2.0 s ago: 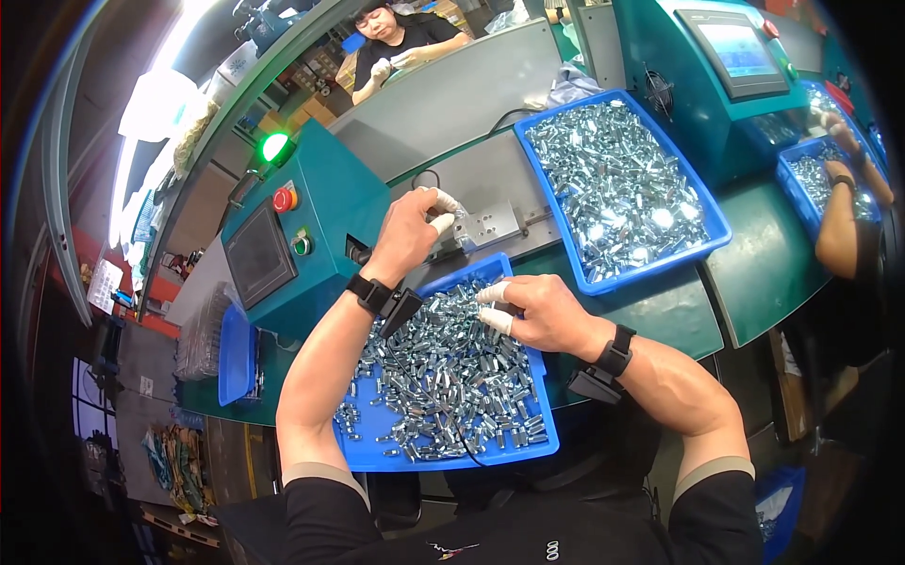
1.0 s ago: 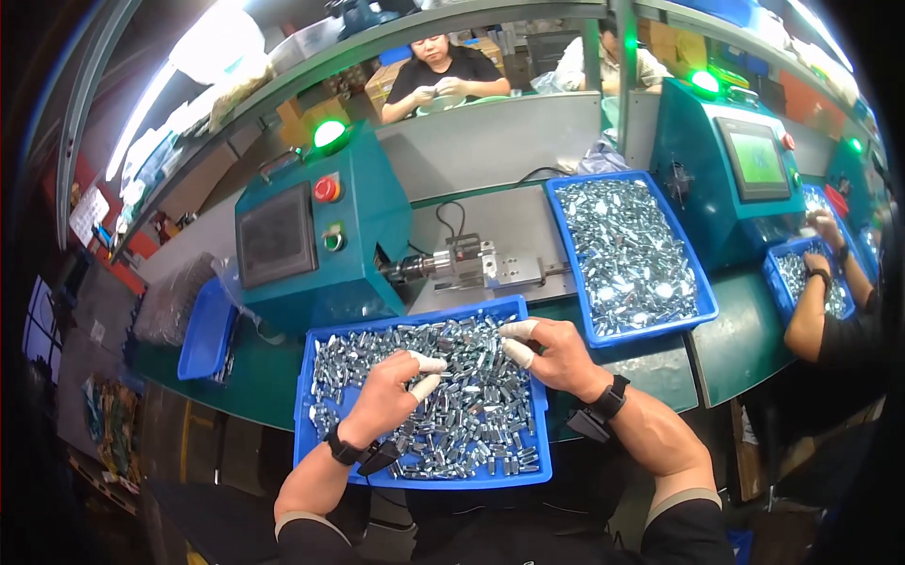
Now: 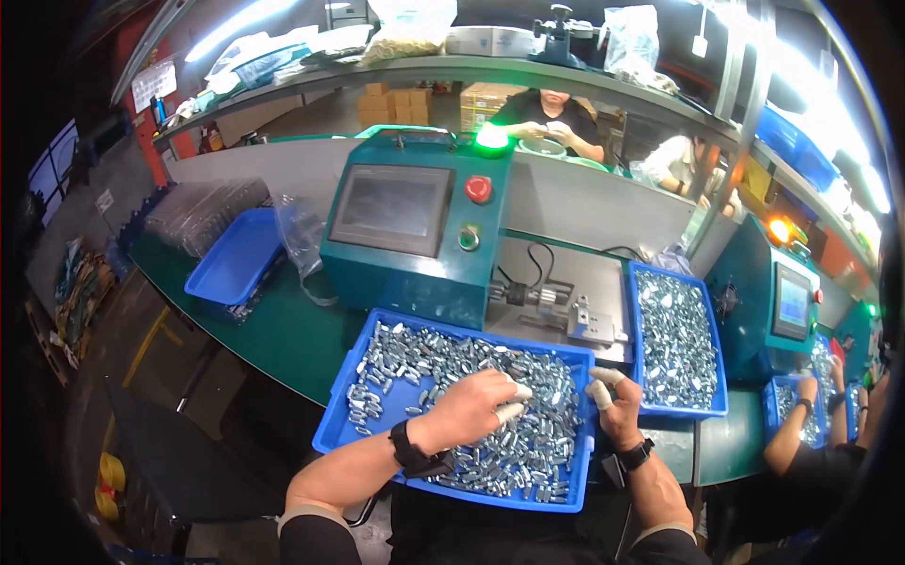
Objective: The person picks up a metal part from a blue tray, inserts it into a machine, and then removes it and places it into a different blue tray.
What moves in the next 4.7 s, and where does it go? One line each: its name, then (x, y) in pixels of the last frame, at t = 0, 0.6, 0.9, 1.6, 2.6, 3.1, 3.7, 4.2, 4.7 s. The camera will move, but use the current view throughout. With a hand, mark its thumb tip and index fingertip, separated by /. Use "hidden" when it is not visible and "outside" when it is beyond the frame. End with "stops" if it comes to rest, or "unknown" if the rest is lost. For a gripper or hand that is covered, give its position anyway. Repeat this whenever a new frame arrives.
left hand: (520, 412)/(527, 398) (496, 429)/(499, 418) (491, 436)/(497, 422) (498, 429)/(502, 419) (481, 440)/(489, 427) (483, 447)/(492, 433) (480, 441)/(490, 427) stops
right hand: (589, 384)/(590, 374) (570, 378)/(572, 368) (571, 381)/(572, 372) (574, 379)/(575, 371) (578, 361)/(596, 322) (567, 357)/(587, 314) (557, 351)/(572, 308) (554, 357)/(569, 311) (559, 351)/(575, 311)

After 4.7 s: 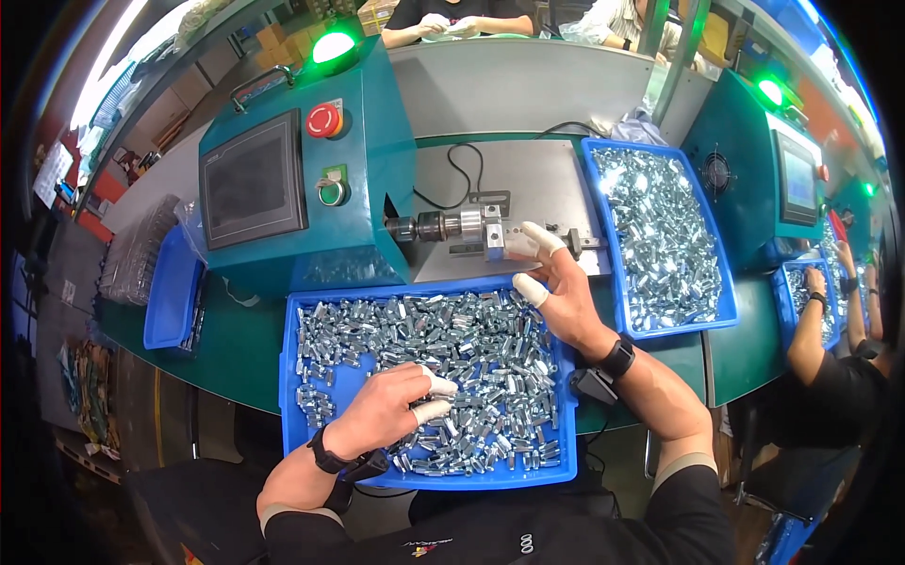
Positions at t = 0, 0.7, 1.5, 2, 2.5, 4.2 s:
small silver metal part: hidden hidden (454, 374) (498, 319) (514, 215) hidden
left hand: (447, 411)/(451, 393) (443, 397)/(447, 378) (448, 384)/(456, 366) (485, 323)/(490, 310) (508, 216)/(507, 204) (445, 380)/(457, 363)
right hand: (513, 285)/(523, 226) (523, 208)/(533, 168) (557, 312)/(561, 270) (519, 335)/(525, 302) (517, 339)/(521, 312) (521, 268)/(528, 215)

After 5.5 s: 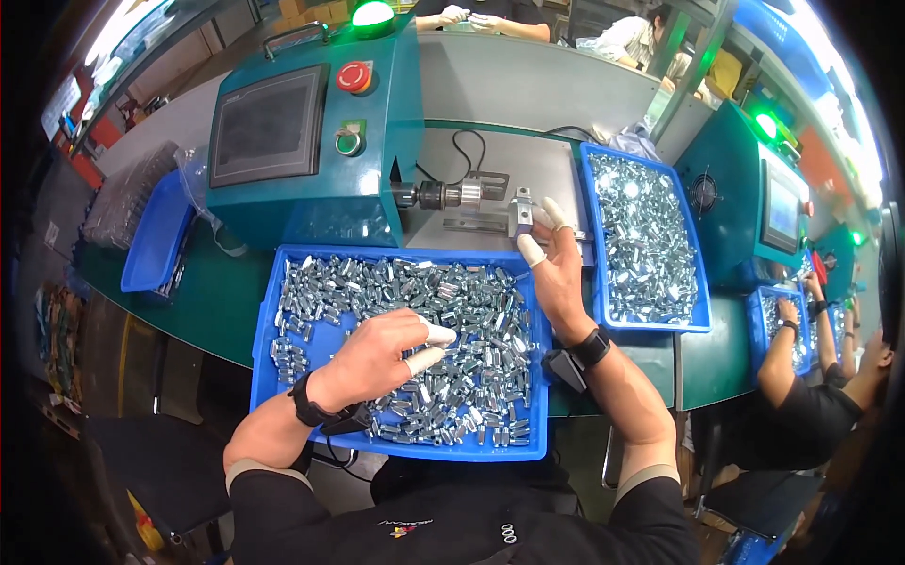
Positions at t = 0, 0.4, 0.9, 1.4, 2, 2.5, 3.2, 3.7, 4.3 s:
small silver metal part: hidden hidden hidden hidden hidden (486, 243) (503, 196) (512, 194) hidden
left hand: (439, 355)/(449, 337) (445, 358)/(457, 342) (453, 368)/(462, 353) (427, 316)/(435, 301) (439, 280)/(444, 271) (474, 250)/(487, 238) (496, 192)/(503, 180) (494, 198)/(501, 192) (407, 319)/(421, 299)
right hand: (519, 239)/(541, 198) (513, 192)/(544, 156) (566, 198)/(583, 167) (567, 274)/(577, 229) (509, 306)/(511, 273) (510, 310)/(513, 280) (514, 296)/(518, 271) (516, 295)/(517, 272) (510, 245)/(522, 197)

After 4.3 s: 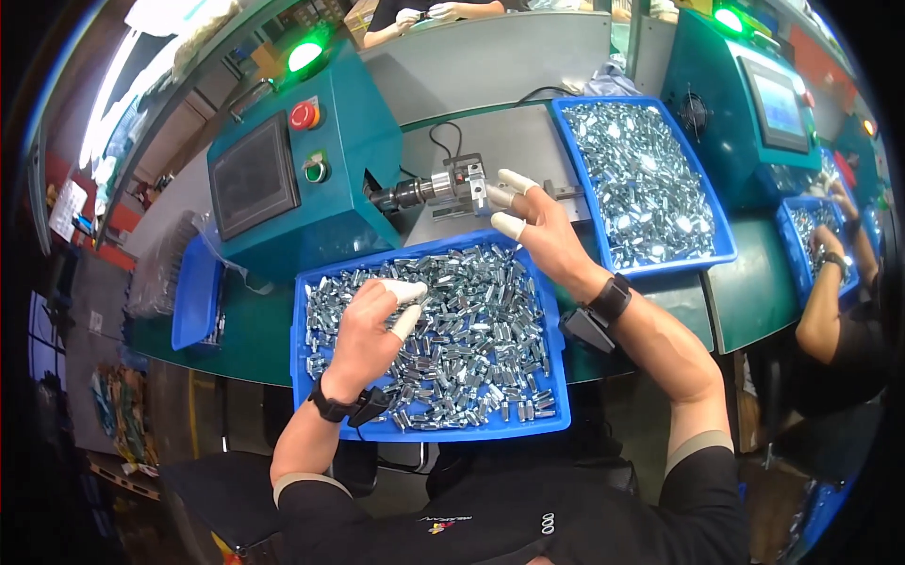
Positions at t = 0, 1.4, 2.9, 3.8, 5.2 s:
left hand: (414, 314)/(421, 293) (437, 336)/(441, 315) (443, 303)/(457, 291) (470, 180)/(473, 170) (430, 351)/(438, 327)
right hand: (495, 220)/(499, 172) (496, 231)/(503, 174) (532, 219)/(540, 171) (518, 261)/(524, 215) (493, 234)/(491, 185)

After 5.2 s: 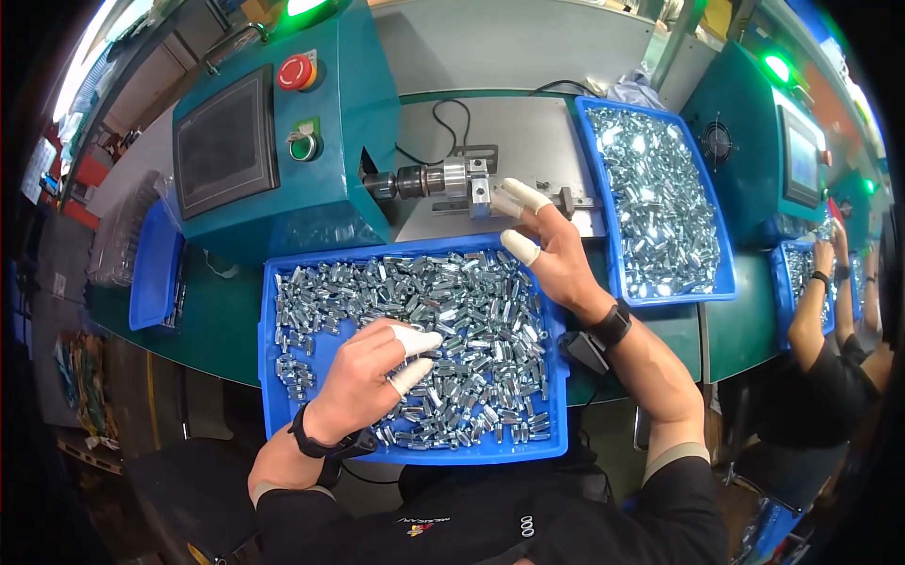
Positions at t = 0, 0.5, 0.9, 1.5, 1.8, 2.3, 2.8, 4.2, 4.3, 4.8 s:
left hand: (424, 366)/(437, 342) (425, 368)/(437, 344) (432, 368)/(441, 346) (435, 368)/(447, 350) (430, 364)/(441, 350) (427, 340)/(434, 321) (432, 327)/(443, 316) (430, 295)/(443, 271) (416, 319)/(427, 295) (419, 348)/(429, 326)
right hand: (504, 239)/(506, 181) (504, 244)/(511, 183) (503, 241)/(513, 179) (515, 162)/(550, 120) (510, 163)/(525, 141) (667, 163)/(691, 139) (567, 243)/(582, 203) (538, 240)/(550, 179) (520, 232)/(529, 170) (498, 227)/(501, 172)

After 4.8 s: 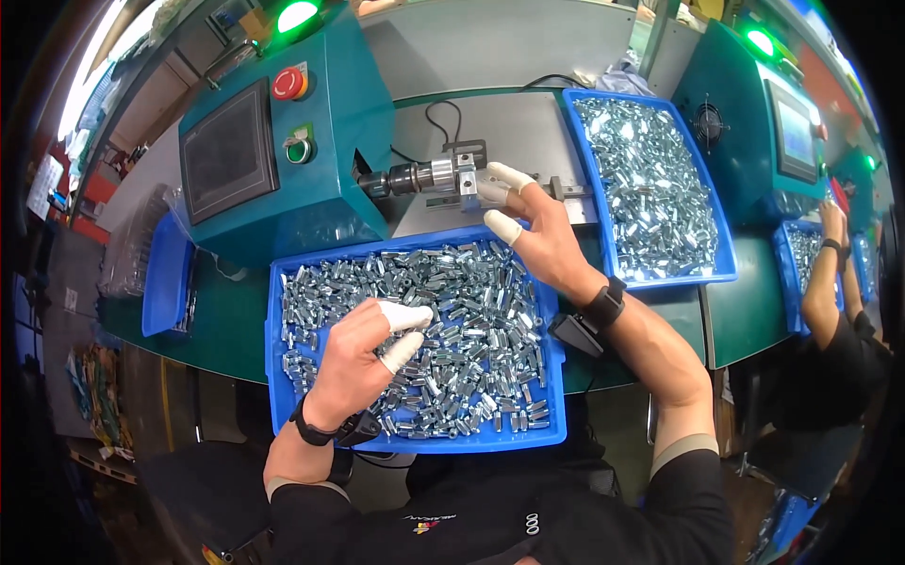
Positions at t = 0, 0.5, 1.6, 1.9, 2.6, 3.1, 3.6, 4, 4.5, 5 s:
small silver metal part: hidden hidden hidden hidden (432, 285) (498, 160) (488, 158) (489, 158) hidden hidden
left hand: (415, 337)/(424, 316) (425, 345)/(434, 324) (422, 315)/(426, 295) (424, 311)/(426, 291) (421, 293)/(432, 276) (488, 166)/(487, 152) (474, 164)/(476, 153) (472, 166)/(481, 158) (473, 165)/(485, 160) (483, 165)/(492, 162)
right hand: (489, 220)/(491, 167) (492, 230)/(494, 170) (490, 151)/(508, 125) (568, 151)/(581, 113) (532, 229)/(544, 181) (534, 244)/(549, 200) (519, 262)/(532, 221) (521, 253)/(530, 219) (532, 238)/(532, 216) (533, 231)/(531, 209)

